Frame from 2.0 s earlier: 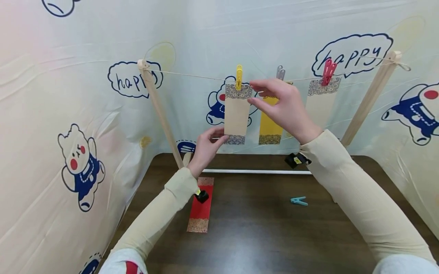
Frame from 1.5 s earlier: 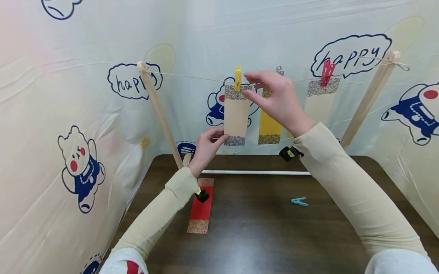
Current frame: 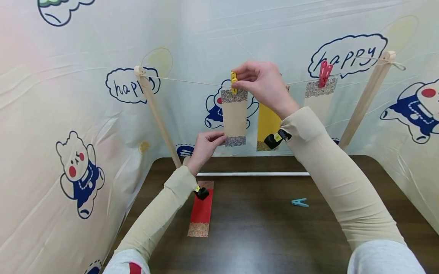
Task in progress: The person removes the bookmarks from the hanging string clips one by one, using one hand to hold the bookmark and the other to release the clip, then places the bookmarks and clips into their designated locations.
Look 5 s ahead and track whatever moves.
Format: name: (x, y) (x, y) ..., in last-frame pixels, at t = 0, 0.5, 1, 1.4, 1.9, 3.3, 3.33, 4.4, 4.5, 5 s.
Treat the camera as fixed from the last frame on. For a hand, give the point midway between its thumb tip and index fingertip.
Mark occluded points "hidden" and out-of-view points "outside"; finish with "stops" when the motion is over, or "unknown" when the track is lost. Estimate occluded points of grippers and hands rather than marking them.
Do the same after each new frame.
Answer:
cream bookmark with patterned ends: (235, 119) (234, 119) (235, 121) (236, 122) (236, 122) (233, 125) (233, 125) (232, 137) (233, 137) (233, 142)
yellow clothespin: (234, 82) (234, 77) (234, 72) (235, 70) (235, 69) (237, 77) (237, 77) (247, 96) (248, 97) (253, 105)
left hand: (220, 136) (220, 137) (220, 138) (221, 139) (220, 140) (219, 143) (219, 143) (219, 153) (219, 154) (219, 158)
right hand: (226, 79) (226, 76) (226, 71) (227, 69) (227, 69) (231, 75) (231, 75) (242, 95) (243, 97) (248, 104)

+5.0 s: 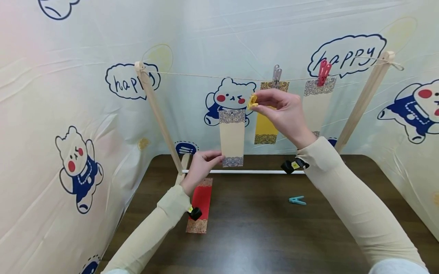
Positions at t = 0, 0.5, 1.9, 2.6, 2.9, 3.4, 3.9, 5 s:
cream bookmark with patterned ends: (233, 139) (234, 144) (232, 159) (231, 166) (230, 169) (228, 174) (226, 180) (219, 190)
yellow clothespin: (252, 102) (256, 109) (266, 131) (270, 139) (272, 143) (278, 150) (283, 155) (294, 170)
left hand: (218, 156) (219, 161) (217, 175) (216, 183) (215, 187) (213, 192) (211, 198) (204, 208)
right hand: (247, 101) (252, 108) (261, 131) (265, 140) (268, 144) (273, 150) (278, 156) (289, 170)

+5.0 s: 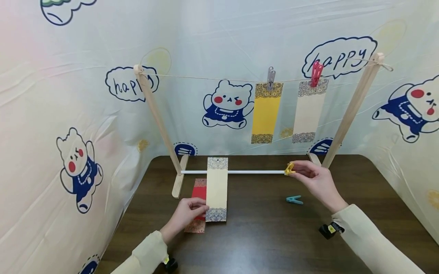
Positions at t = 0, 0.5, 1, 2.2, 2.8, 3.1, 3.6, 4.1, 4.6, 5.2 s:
cream bookmark with patterned ends: (217, 190) (213, 192) (210, 194) (204, 200) (202, 200) (201, 202) stops
yellow clothespin: (289, 169) (293, 174) (296, 177) (300, 182) (300, 183) (300, 184) (301, 184) (301, 185) stops
left hand: (202, 208) (198, 210) (195, 213) (188, 217) (186, 217) (185, 217) (185, 216) (183, 216) stops
right hand: (285, 170) (288, 174) (291, 175) (297, 181) (299, 184) (300, 185) (301, 185) (300, 185) (301, 188) (301, 189)

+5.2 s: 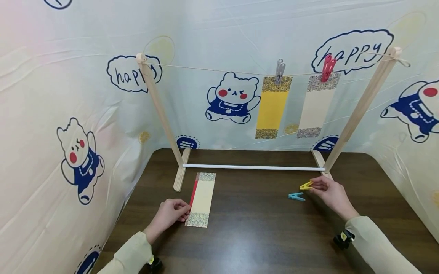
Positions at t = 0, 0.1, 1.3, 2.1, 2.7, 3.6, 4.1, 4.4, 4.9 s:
left hand: (183, 210) (183, 209) (182, 200) (186, 195) (195, 191) (206, 185) (214, 181) (219, 179) (226, 174)
right hand: (304, 187) (304, 187) (300, 192) (302, 184) (303, 176) (295, 169) (294, 163) (293, 160) (290, 153)

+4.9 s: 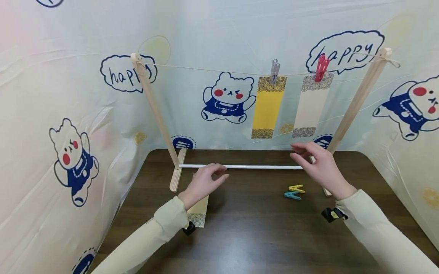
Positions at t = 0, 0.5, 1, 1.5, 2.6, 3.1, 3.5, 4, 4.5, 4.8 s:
left hand: (222, 174) (227, 165) (232, 156) (238, 147) (248, 129) stops
right hand: (286, 152) (283, 145) (281, 136) (282, 123) (280, 82) (280, 66) (273, 63) (269, 66) stops

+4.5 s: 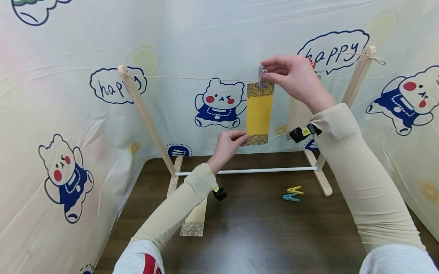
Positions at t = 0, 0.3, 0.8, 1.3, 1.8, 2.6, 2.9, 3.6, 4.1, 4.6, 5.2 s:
yellow bookmark with patterned ends: (259, 114) (259, 113) (258, 113) (255, 113) (254, 115) (251, 119) (250, 123) (246, 132) (244, 138) (245, 143) (242, 152)
gray clothespin: (262, 77) (263, 75) (261, 77) (258, 74) (257, 69) (256, 73) (259, 76) (260, 94) (261, 102) (263, 111) (265, 123)
left hand: (244, 135) (243, 135) (243, 134) (241, 135) (240, 136) (237, 141) (235, 143) (230, 151) (229, 157) (229, 162) (226, 170)
right hand: (255, 71) (256, 71) (256, 72) (253, 68) (253, 66) (254, 71) (257, 74) (258, 92) (259, 101) (262, 110) (264, 123)

